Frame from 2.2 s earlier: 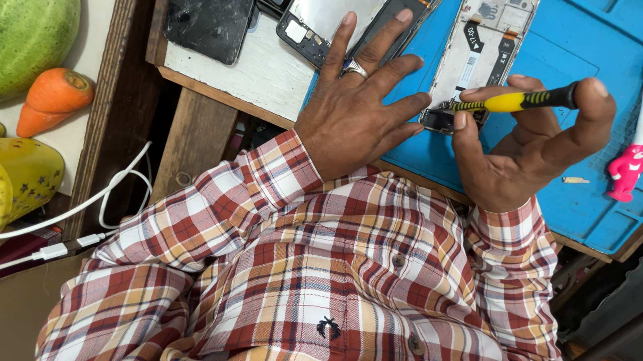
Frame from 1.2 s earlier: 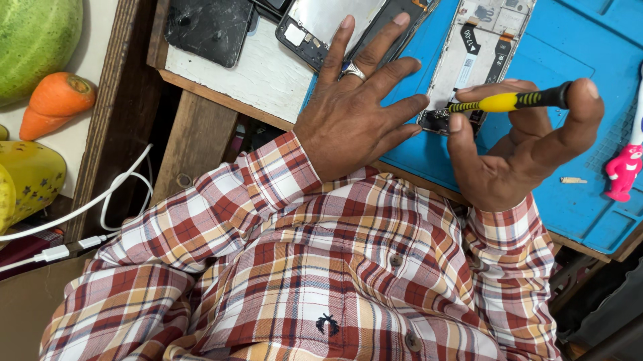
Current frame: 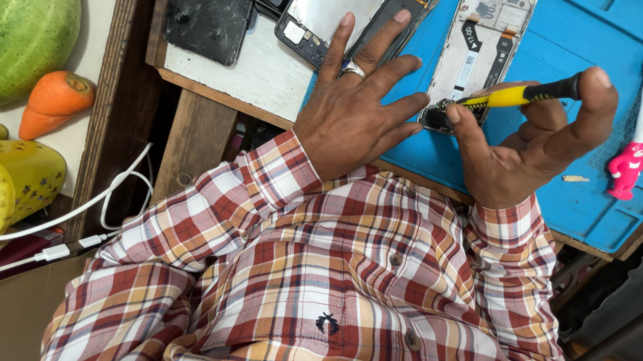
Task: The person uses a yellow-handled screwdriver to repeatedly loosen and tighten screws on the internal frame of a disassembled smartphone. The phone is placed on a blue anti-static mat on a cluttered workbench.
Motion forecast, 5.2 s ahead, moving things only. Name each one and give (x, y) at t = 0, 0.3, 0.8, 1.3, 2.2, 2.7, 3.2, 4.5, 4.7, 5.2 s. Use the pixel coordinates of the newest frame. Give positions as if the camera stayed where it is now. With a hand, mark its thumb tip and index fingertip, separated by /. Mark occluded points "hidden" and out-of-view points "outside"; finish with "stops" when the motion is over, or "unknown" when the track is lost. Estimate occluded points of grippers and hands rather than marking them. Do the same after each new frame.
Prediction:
yellow and black screwdriver: (509, 96) (513, 98) (517, 98) (509, 98) (507, 103) (510, 102) (507, 105) (640, 129) (641, 128) (634, 123)
left hand: (418, 132)/(416, 107) (415, 131)/(414, 108) (419, 131)/(414, 109) (417, 130)/(414, 108) (418, 131)/(414, 108) (414, 130)/(414, 109) (415, 131)/(414, 109) (491, 148)/(497, 121) (507, 134)/(502, 123) (479, 115)/(459, 102)
right hand: (455, 115)/(582, 94) (463, 113)/(585, 94) (465, 112)/(591, 91) (460, 112)/(584, 89) (458, 114)/(583, 90) (458, 111)/(584, 94) (459, 114)/(582, 92) (575, 137)/(598, 132) (580, 136)/(599, 126) (604, 139)/(615, 122)

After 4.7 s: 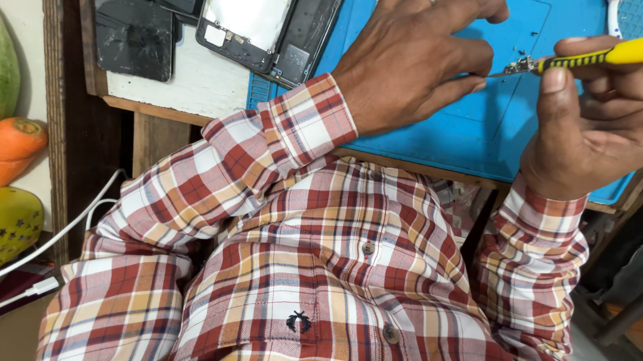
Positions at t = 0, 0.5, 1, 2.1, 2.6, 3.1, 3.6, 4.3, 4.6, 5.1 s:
yellow and black screwdriver: (625, 53) (620, 50) (601, 50) (524, 71) (498, 71) (490, 81) (482, 86) (484, 78) (473, 85) (480, 75)
left hand: (470, 90)/(464, 78) (440, 74)/(419, 65) (388, 111)/(385, 87) (379, 107)/(374, 84) (382, 105)/(375, 84) (377, 103)/(373, 77) (376, 105)/(373, 78) (377, 103)/(373, 79) (376, 104)/(374, 83) (373, 106)/(372, 86)
right hand: (558, 76)/(579, 60) (589, 74)/(599, 52) (545, 73)/(559, 63) (480, 99)/(583, 58) (463, 89)/(560, 56) (454, 90)/(557, 54) (451, 98)/(538, 60) (449, 98)/(552, 65) (447, 102)/(532, 67) (438, 96)/(539, 63)

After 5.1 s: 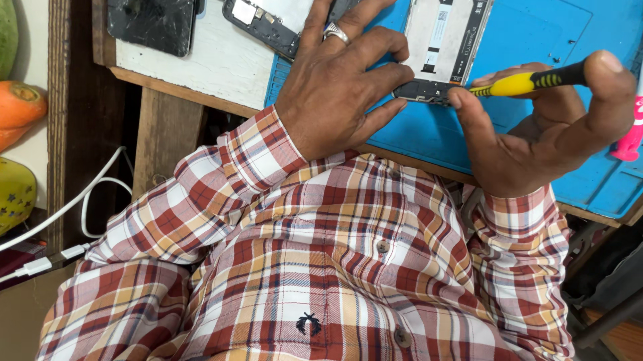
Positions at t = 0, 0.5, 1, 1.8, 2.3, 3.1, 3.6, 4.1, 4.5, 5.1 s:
right hand: (461, 100)/(587, 80) (459, 96)/(600, 60) (456, 97)/(597, 53) (450, 102)/(592, 59) (454, 100)/(594, 54) (459, 97)/(592, 62) (458, 97)/(595, 50) (462, 98)/(594, 55) (464, 100)/(596, 55) (456, 100)/(593, 65)

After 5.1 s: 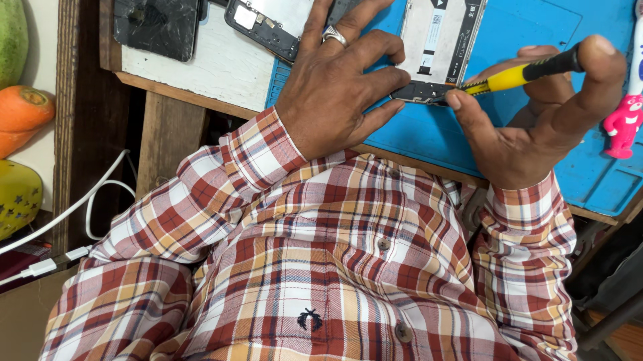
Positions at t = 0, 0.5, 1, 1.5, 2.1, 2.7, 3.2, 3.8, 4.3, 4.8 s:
right hand: (454, 100)/(586, 58) (460, 93)/(586, 53) (458, 99)/(587, 46) (458, 94)/(593, 45) (454, 99)/(586, 52) (454, 100)/(580, 47) (460, 97)/(575, 61) (466, 97)/(581, 59) (460, 103)/(571, 70) (465, 100)/(585, 55)

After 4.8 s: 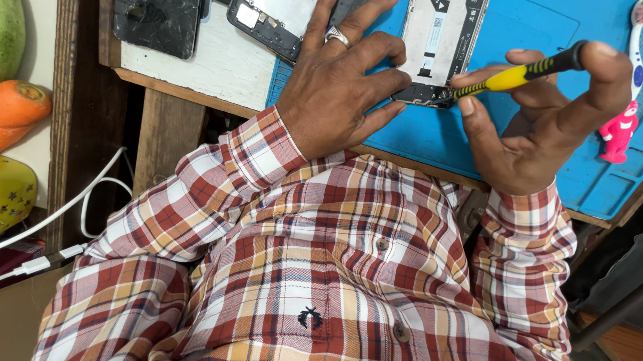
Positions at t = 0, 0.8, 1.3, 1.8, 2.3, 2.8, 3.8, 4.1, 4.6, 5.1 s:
yellow and black screwdriver: (508, 79) (508, 80) (508, 83) (505, 83) (504, 85) (519, 82) (587, 47) (582, 52) outside outside
left hand: (397, 106)/(393, 90) (396, 105)/(393, 88) (397, 106)/(395, 87) (397, 106)/(393, 88) (397, 106)/(392, 90) (397, 105)/(393, 90) (408, 111)/(409, 88) (450, 112)/(445, 102) (465, 90)/(464, 91) (415, 112)/(422, 85)
right hand: (464, 103)/(584, 60) (458, 99)/(586, 63) (453, 100)/(588, 61) (460, 99)/(584, 71) (471, 106)/(584, 67) (475, 104)/(605, 72) (521, 90)/outside (518, 97)/outside (596, 70)/(597, 61) (585, 80)/(617, 65)

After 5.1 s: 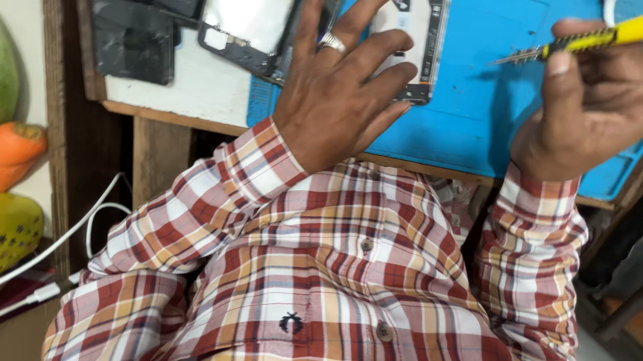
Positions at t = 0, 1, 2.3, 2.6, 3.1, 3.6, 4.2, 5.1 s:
yellow and black screwdriver: (630, 32) (465, 51) (472, 48) (458, 64) (460, 54) (444, 59) (437, 60) (439, 53)
left hand: (395, 109)/(397, 81) (372, 96)/(380, 72) (377, 85)/(375, 71) (377, 90)/(378, 69) (376, 91)/(380, 67) (373, 100)/(374, 73) stops
right hand: (566, 57)/(597, 38) (432, 79)/(536, 38) (433, 72)/(538, 29) (420, 83)/(527, 46) (425, 76)/(527, 31) (414, 88)/(509, 39) (402, 91)/(498, 39) (405, 86)/(501, 29)

